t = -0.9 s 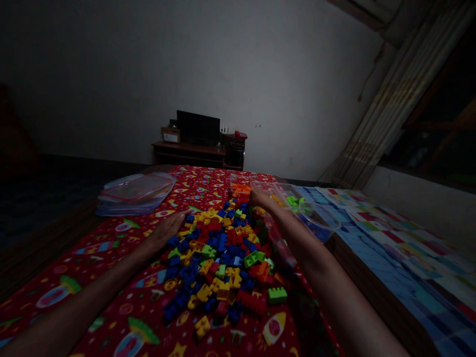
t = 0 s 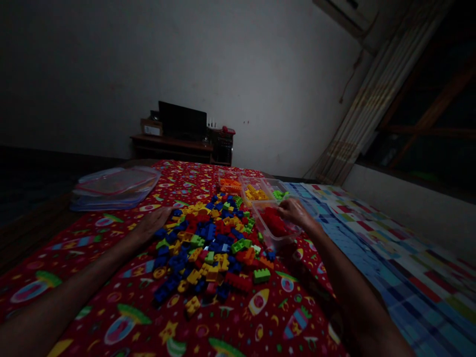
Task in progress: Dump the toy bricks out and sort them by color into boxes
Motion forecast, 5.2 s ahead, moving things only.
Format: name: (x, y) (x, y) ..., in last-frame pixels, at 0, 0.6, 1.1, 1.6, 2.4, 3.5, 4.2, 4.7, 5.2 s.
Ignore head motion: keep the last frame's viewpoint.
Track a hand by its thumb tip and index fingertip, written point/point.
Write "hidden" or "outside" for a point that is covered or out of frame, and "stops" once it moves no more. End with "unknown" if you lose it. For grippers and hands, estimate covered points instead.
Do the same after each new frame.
left hand: (171, 209)/(178, 210) (171, 209)/(178, 210) (172, 209)/(179, 211) (171, 210)/(178, 212) (171, 209)/(179, 210) (192, 210)/(195, 206) (190, 220)/(193, 215) (198, 214)/(198, 209) (198, 215)/(196, 211)
right hand: (278, 208)/(278, 214) (217, 229)/(222, 228) (226, 218)/(226, 220) (247, 206)/(248, 207) (242, 292)/(243, 291) (245, 202)/(244, 210) (205, 216)/(206, 216) (212, 218)/(204, 207) (227, 210)/(226, 208)

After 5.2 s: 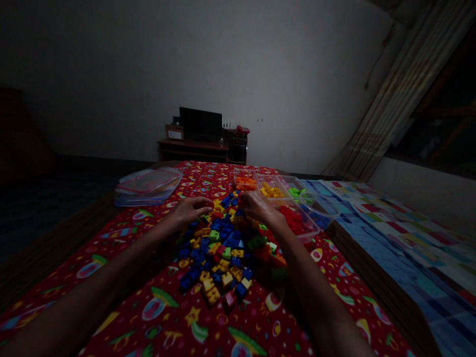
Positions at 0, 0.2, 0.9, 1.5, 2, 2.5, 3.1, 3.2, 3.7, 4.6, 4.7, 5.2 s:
left hand: (216, 210)/(214, 207) (213, 215)/(213, 213) (207, 208)/(205, 201) (222, 203)/(222, 207) (214, 195)/(214, 195) (216, 205)/(218, 198) (214, 207)/(215, 205) (216, 203)/(216, 201) (225, 199)/(225, 196) (210, 212)/(211, 208) stops
right hand: (243, 206)/(241, 204) (273, 200)/(272, 200) (250, 214)/(247, 212) (231, 208)/(229, 206) (261, 188)/(262, 191) (240, 201)/(241, 205) (243, 207)/(238, 207) (241, 204)/(239, 206) (234, 204)/(232, 202) (233, 218)/(226, 218) (234, 217)/(228, 220) (236, 209)/(236, 212)

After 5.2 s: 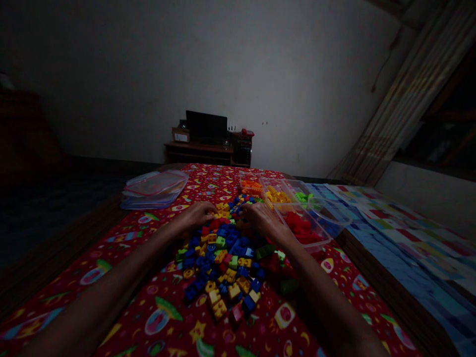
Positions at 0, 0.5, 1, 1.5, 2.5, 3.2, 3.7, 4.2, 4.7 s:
left hand: (216, 217)/(217, 216) (227, 208)/(225, 210) (234, 216)/(235, 215) (230, 191)/(243, 199) (212, 202)/(211, 203) (226, 223)/(227, 219) (213, 213)/(218, 216) (214, 212)/(218, 214) (210, 219)/(214, 216)
right hand: (243, 215)/(242, 218) (247, 218)/(243, 211) (238, 219)/(237, 211) (236, 219)/(231, 208) (241, 202)/(244, 200) (257, 201)/(253, 204) (246, 208)/(239, 204) (233, 214)/(230, 215) (233, 212)/(228, 207)

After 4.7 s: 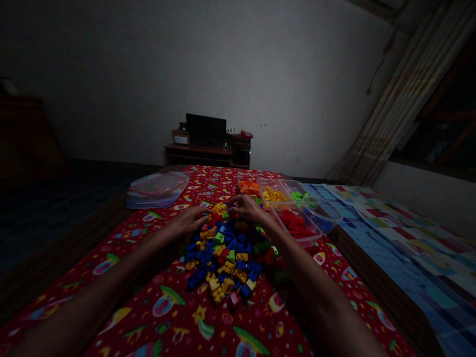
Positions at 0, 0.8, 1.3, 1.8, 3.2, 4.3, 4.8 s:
left hand: (209, 217)/(213, 214) (234, 214)/(235, 213) (223, 213)/(222, 214) (219, 220)/(222, 216) (216, 220)/(222, 214) (226, 213)/(230, 202) (235, 214)/(235, 207)
right hand: (232, 210)/(227, 206) (248, 198)/(249, 206) (275, 191)/(273, 191) (263, 199)/(259, 202) (261, 210)/(254, 212) (257, 216)/(251, 217) (234, 219)/(229, 220)

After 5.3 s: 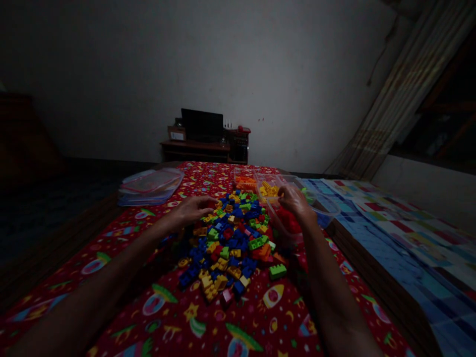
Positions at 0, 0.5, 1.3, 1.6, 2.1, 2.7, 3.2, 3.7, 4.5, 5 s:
left hand: (219, 211)/(219, 205) (191, 223)/(199, 215) (207, 226)/(215, 220) (211, 224)/(215, 224) (222, 213)/(221, 213) (204, 203)/(203, 203) (201, 208)/(203, 206) (200, 211)/(201, 210) stops
right hand: (282, 197)/(277, 196) (222, 245)/(212, 232) (246, 208)/(241, 211) (236, 211)/(234, 215) (229, 214)/(228, 211) (261, 200)/(258, 196) (254, 206)/(246, 204) (243, 220)/(238, 216) (278, 191)/(271, 187) (302, 188)/(301, 182)

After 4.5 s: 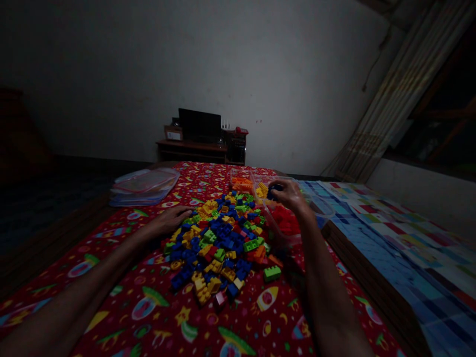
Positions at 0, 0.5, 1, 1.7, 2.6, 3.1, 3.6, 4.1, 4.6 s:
pile of mixed toy bricks: (219, 244) (219, 244) (219, 244) (219, 244) (215, 241) (211, 225) (210, 224) (211, 222) (220, 231)
left hand: (195, 212)/(196, 214) (196, 212)/(196, 213) (195, 212)/(196, 213) (194, 211)/(195, 212) (272, 327)/(287, 315) (249, 247)/(256, 244) (262, 238)/(267, 235) (265, 255)/(268, 252) (238, 218)/(236, 224)
right hand: (274, 193)/(267, 189) (298, 190)/(296, 184) (214, 237)/(205, 231) (269, 188)/(264, 182) (278, 180)/(274, 180) (271, 184)/(267, 185) (271, 181)/(267, 184) (270, 181)/(266, 185) (263, 188)/(259, 193)

